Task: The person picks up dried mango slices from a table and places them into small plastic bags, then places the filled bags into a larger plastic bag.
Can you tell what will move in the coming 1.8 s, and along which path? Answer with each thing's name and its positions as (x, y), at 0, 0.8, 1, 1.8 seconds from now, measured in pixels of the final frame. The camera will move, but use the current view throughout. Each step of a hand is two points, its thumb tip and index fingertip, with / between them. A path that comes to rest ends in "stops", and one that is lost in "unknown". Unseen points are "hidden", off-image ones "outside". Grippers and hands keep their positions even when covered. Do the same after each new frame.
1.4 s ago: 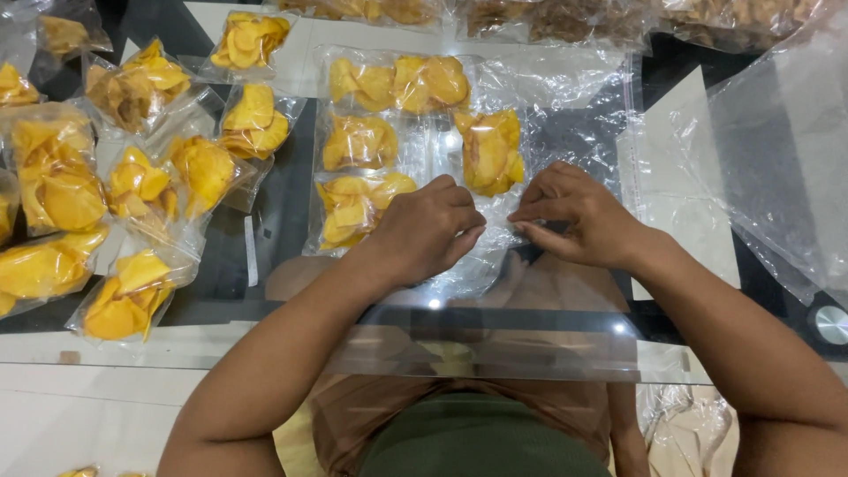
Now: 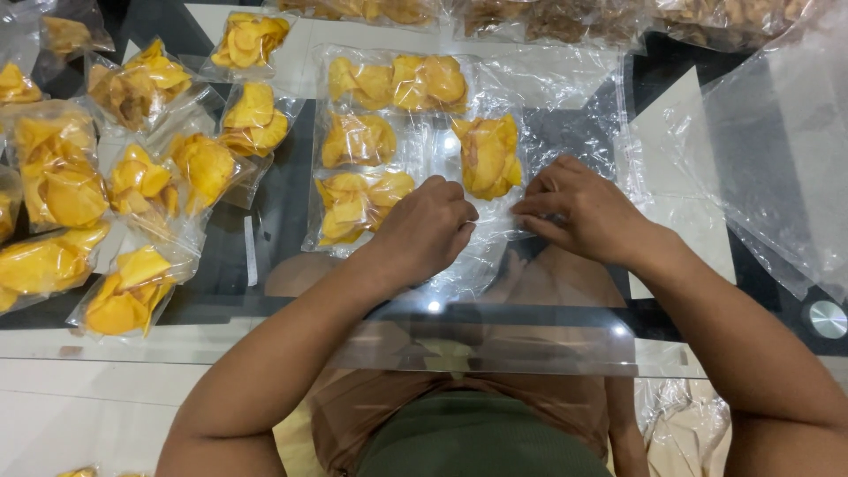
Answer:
left hand: (469, 227)/(470, 219) (469, 206)/(464, 203) (471, 209)/(474, 196) (474, 209)/(476, 190)
right hand: (522, 221)/(521, 213) (518, 208)/(518, 201) (521, 204)/(521, 199) (527, 194)/(522, 186)

